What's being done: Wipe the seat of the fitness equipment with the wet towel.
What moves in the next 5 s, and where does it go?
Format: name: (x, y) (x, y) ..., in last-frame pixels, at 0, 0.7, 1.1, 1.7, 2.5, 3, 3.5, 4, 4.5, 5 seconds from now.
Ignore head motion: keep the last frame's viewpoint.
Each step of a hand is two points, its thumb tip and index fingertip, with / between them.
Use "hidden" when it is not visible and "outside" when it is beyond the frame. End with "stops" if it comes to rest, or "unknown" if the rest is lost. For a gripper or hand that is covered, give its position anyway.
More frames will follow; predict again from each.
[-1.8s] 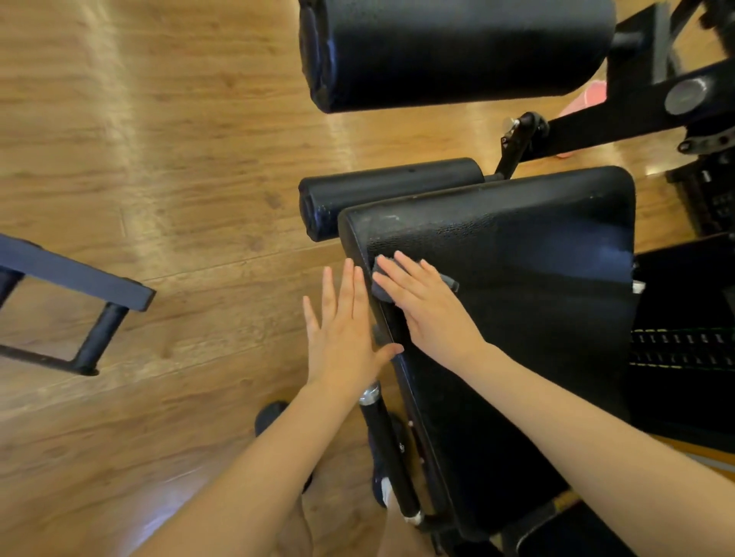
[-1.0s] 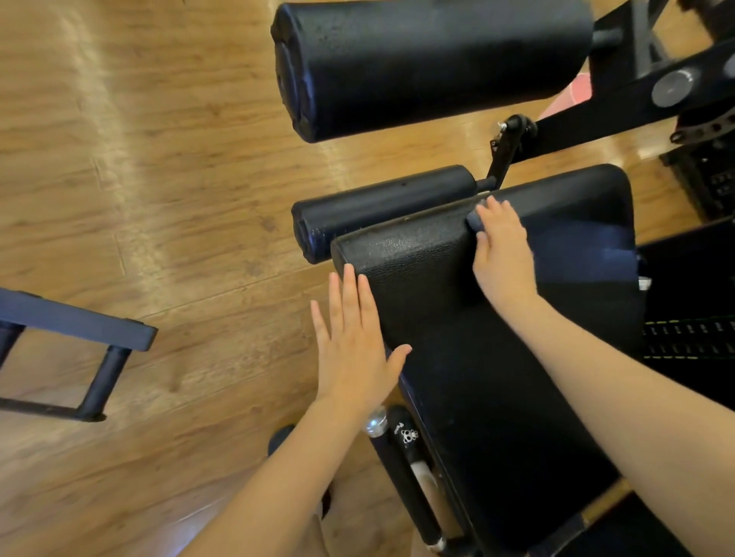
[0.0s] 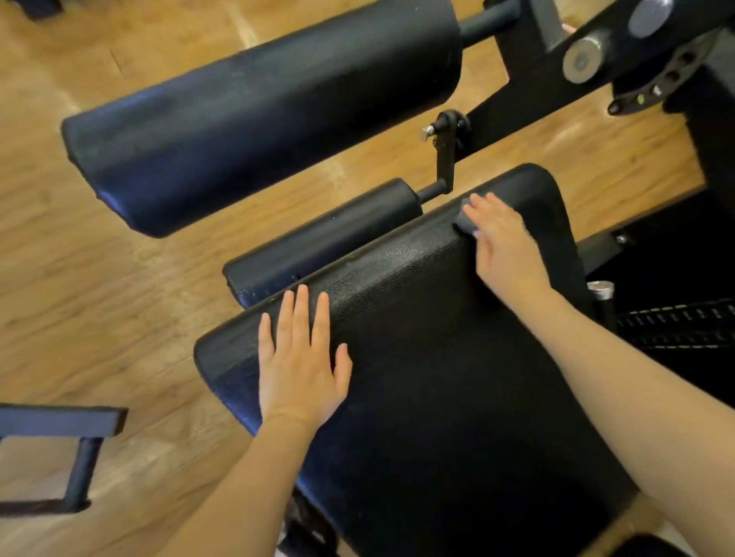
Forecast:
small dark gray towel: (472, 219) (441, 217) (416, 228) (377, 247) (241, 346) (249, 381) (309, 430) (395, 508) (390, 507) outside
left hand: (338, 344)/(313, 301) (334, 347)/(311, 299) (333, 349)/(309, 302) (342, 355)/(321, 305) (243, 391)/(179, 306) (244, 404)/(205, 300) (249, 436)/(272, 340) (311, 403)/(335, 353) (306, 402)/(334, 353) (302, 403)/(333, 352)
right hand: (482, 232)/(471, 204) (439, 214)/(429, 196) (429, 195)/(430, 206) (345, 239)/(346, 246) (223, 323)/(218, 304) (248, 406)/(237, 370) (293, 463)/(286, 418) (379, 511)/(394, 476) (366, 515)/(390, 487) outside

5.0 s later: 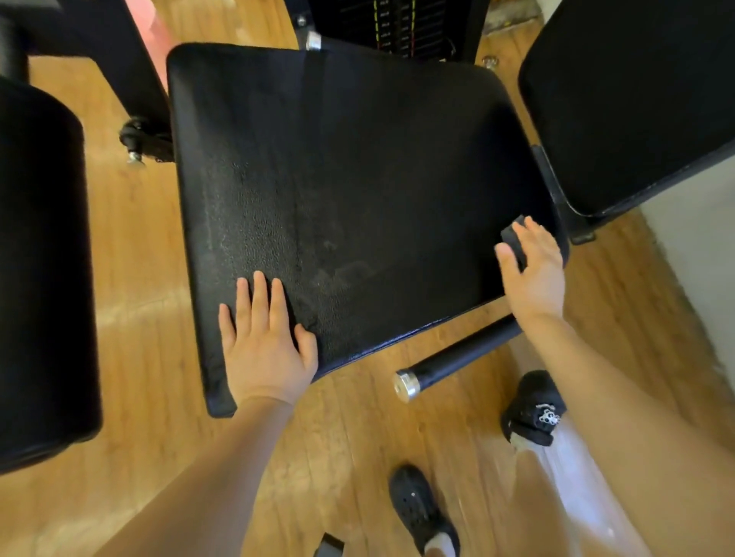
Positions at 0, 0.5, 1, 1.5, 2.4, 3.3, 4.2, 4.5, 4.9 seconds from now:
small dark gray towel: (519, 241) (524, 233) (537, 226) (555, 226) (397, 261) (249, 320) (473, 200) (512, 171) (433, 186)
left hand: (297, 325)/(269, 287) (296, 326)/(268, 290) (299, 326)/(268, 290) (296, 325)/(266, 291) (264, 336)/(243, 294) (238, 389)/(192, 341) (261, 308)/(227, 281) stops
right hand: (504, 242)/(519, 218) (520, 249)/(515, 221) (535, 239)/(534, 215) (553, 232)/(563, 212) (384, 264)/(393, 234) (226, 341)/(210, 322) (480, 210)/(467, 197) (516, 182)/(510, 158) (428, 198)/(428, 165)

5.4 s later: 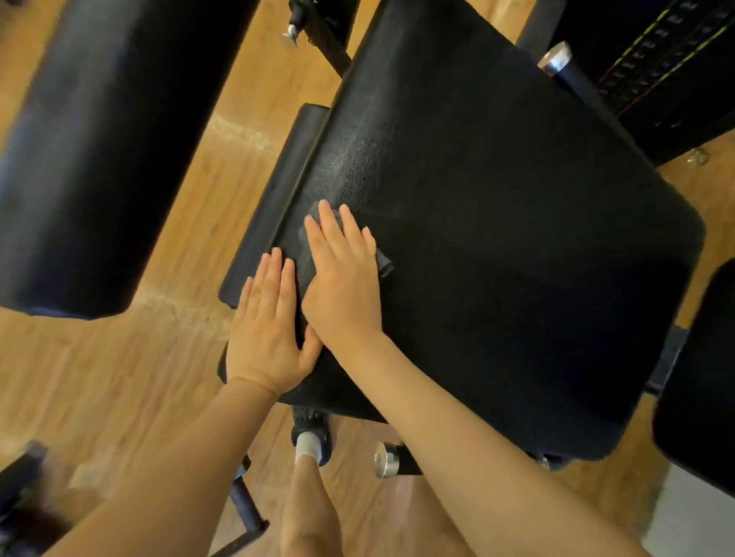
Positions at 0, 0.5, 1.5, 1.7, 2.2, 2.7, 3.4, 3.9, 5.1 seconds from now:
small dark gray towel: (342, 243) (396, 275) (364, 219) (358, 216) (414, 230) (562, 282) (603, 287) (577, 283) (440, 196)
left hand: (316, 315)/(288, 262) (312, 317)/(287, 261) (312, 319)/(288, 259) (312, 319)/(288, 259) (310, 322)/(291, 265) (312, 321)/(290, 264) (316, 319)/(283, 264) (316, 318)/(285, 263) (343, 261)/(319, 212)
right hand: (320, 259)/(311, 213) (391, 292)/(370, 258) (330, 219)/(331, 192) (338, 229)/(329, 203) (388, 229)/(398, 197) (547, 291)/(554, 263) (596, 301)/(602, 266) (562, 284)/(586, 248) (430, 213)/(422, 168)

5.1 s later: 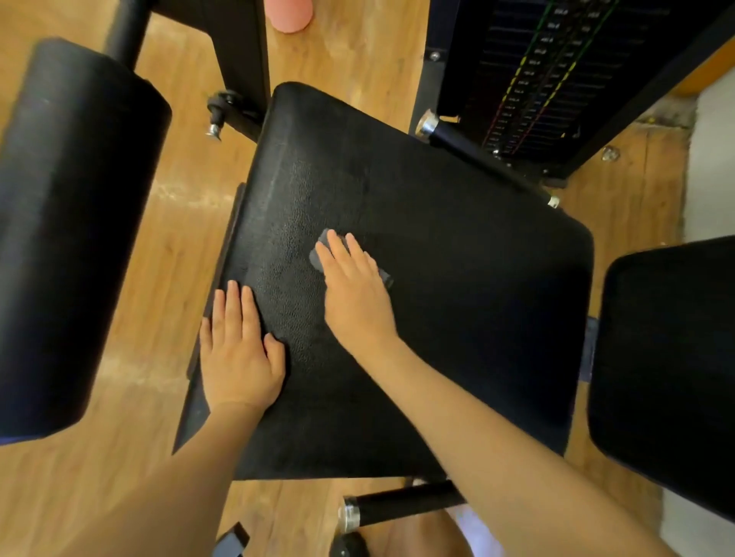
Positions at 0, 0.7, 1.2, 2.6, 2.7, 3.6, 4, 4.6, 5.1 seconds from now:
small dark gray towel: (343, 261) (317, 255) (341, 282) (328, 231) (374, 232) (487, 262) (323, 235) (550, 266) (383, 211)
left hand: (269, 335)/(243, 294) (268, 334)/(242, 293) (267, 335)/(244, 293) (270, 336)/(246, 297) (269, 336)/(246, 296) (270, 334)/(246, 296) (268, 333)/(241, 296) (269, 333)/(244, 295) (286, 215)/(256, 181)
right hand: (336, 278)/(323, 240) (305, 280)/(295, 239) (350, 303)/(311, 279) (325, 250)/(305, 235) (374, 252)/(354, 230) (479, 270)/(480, 243) (303, 256)/(290, 220) (542, 268)/(551, 244) (378, 228)/(367, 191)

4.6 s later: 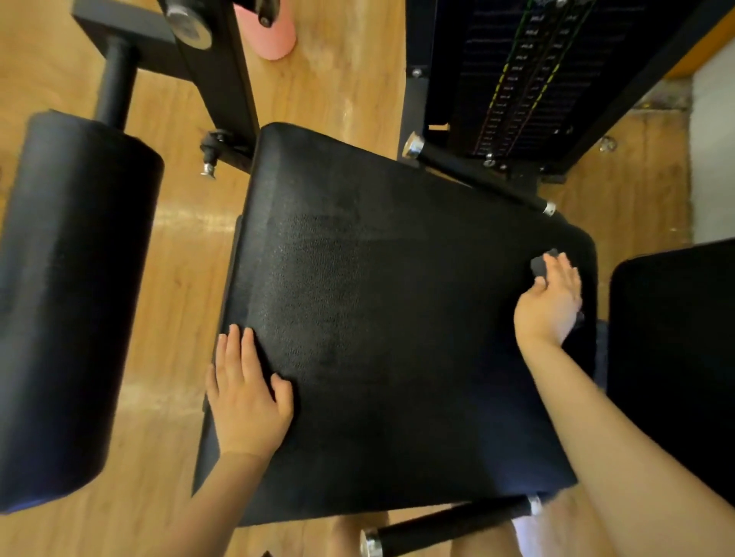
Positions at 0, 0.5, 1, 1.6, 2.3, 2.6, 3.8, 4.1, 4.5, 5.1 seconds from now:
small dark gray towel: (552, 276) (377, 239) (494, 233) (321, 147) (288, 172) (291, 147) (421, 164) (322, 128) (500, 194) (311, 131)
left hand: (275, 373)/(248, 335) (281, 252)/(250, 222) (283, 257)/(252, 229) stops
right hand: (544, 279)/(551, 253) (373, 256)/(359, 220) (479, 236)/(501, 207) (319, 154)/(301, 127) (282, 194)/(257, 181) (298, 154)/(278, 143) (421, 155)/(416, 157) (298, 127)/(304, 123) (480, 207)/(482, 190) (292, 127)/(296, 121)

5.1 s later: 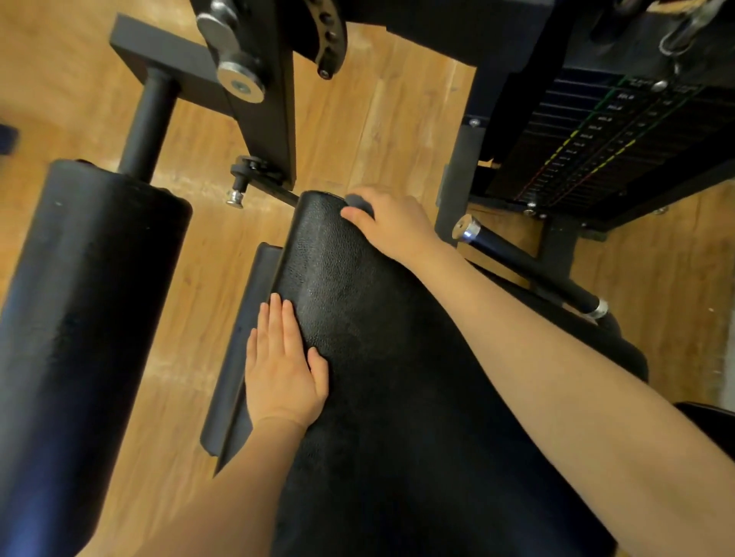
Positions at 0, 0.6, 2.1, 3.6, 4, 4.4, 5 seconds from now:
small dark gray towel: (359, 206) (593, 323) (594, 507) (713, 522) (708, 551) outside outside
left hand: (311, 347)/(284, 304) (312, 347)/(284, 304) (417, 483)/(420, 426) (432, 479)/(429, 419) (437, 483)/(435, 421) (433, 479)/(433, 421) (348, 529)/(337, 474)
right hand: (340, 203)/(344, 190) (579, 325)/(576, 309) outside/(575, 501) (672, 532)/(650, 482) (658, 554)/(649, 500) outside/(590, 526) outside/(440, 547)

